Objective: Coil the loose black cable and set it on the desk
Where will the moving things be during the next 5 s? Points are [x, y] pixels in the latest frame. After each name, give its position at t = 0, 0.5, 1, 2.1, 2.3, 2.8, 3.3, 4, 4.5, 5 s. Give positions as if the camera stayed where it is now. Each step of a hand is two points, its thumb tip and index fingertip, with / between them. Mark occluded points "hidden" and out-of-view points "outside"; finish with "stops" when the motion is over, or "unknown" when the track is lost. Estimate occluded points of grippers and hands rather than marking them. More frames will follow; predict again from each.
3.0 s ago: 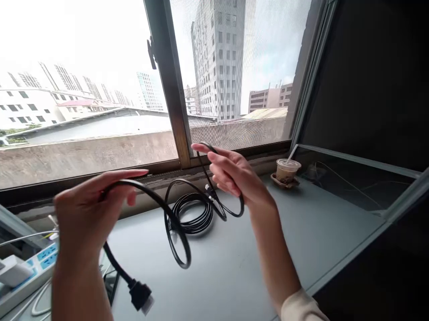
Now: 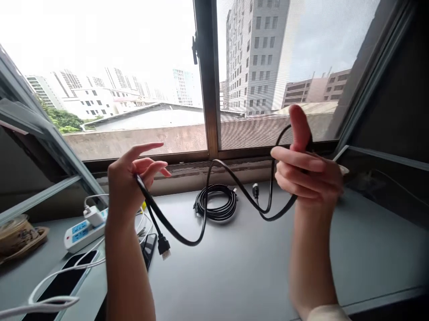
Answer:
black HDMI cable: [214, 178] [207, 206] [210, 212] [209, 190] [210, 182] [229, 166] [213, 157] [206, 149] [209, 160] [214, 168]
left hand: [170, 160]/[164, 144] [176, 156]/[190, 158] [183, 164]/[192, 160] [196, 159]/[180, 187] [198, 158]/[184, 182] [215, 170]/[209, 191] [226, 171]/[233, 177] [183, 150]/[187, 160] [190, 156]/[191, 157] [206, 157]/[197, 144]
right hand: [283, 148]/[258, 136] [222, 170]/[215, 157] [210, 185]/[211, 164] [219, 176]/[210, 161] [212, 167]/[213, 176] [247, 145]/[267, 163] [236, 164]/[251, 184] [226, 146]/[239, 132] [223, 152]/[230, 128] [228, 147]/[230, 144]

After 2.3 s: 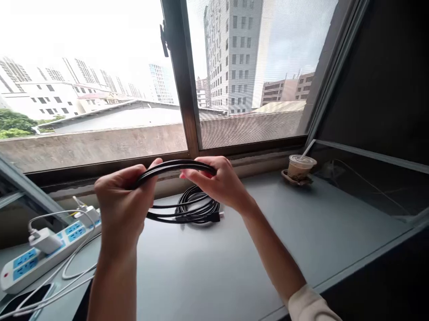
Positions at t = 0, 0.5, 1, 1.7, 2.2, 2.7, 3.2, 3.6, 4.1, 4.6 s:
black HDMI cable: [182, 189] [205, 169] [187, 161] [177, 153] [180, 165] [189, 173] [183, 179] [186, 186] [187, 186] [172, 186]
left hand: [167, 164]/[151, 193] [192, 174]/[187, 197] [203, 175]/[213, 179] [148, 155]/[155, 166] [158, 161]/[161, 163] [177, 161]/[167, 147] [172, 156]/[176, 169] [179, 158]/[180, 158] [178, 163]/[182, 155] [155, 163]/[157, 160]
right hand: [184, 173]/[187, 182] [220, 146]/[242, 164] [206, 169]/[227, 188] [198, 149]/[213, 132] [195, 155]/[200, 128] [201, 149]/[205, 145] [188, 161]/[181, 144] [194, 159]/[184, 154] [193, 159]/[190, 151] [180, 176]/[204, 181]

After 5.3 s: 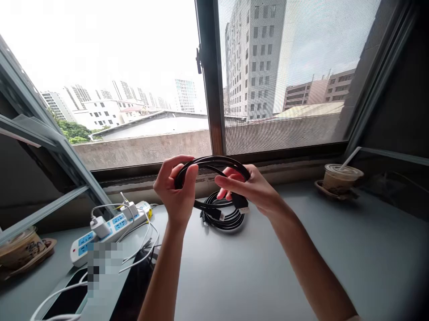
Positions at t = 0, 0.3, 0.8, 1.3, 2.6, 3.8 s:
black HDMI cable: [212, 182] [211, 184] [217, 186] [224, 203] [222, 192] [218, 189]
left hand: [197, 163]/[194, 163] [197, 158]/[195, 166] [210, 171]/[200, 170] [209, 206]/[209, 188] [211, 194]/[209, 202] [210, 195]/[211, 198]
right hand: [214, 181]/[219, 185] [220, 178]/[219, 153] [230, 165]/[223, 154] [237, 198]/[230, 187] [235, 180]/[231, 173] [231, 174]/[226, 165]

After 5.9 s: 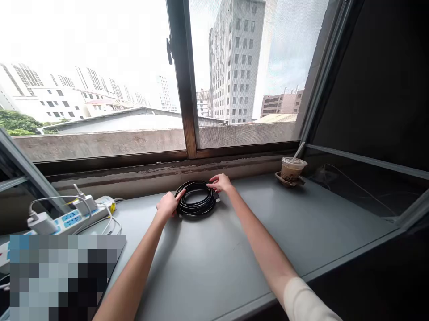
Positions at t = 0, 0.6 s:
left hand: [186, 189]/[177, 202] [169, 202]/[164, 207]

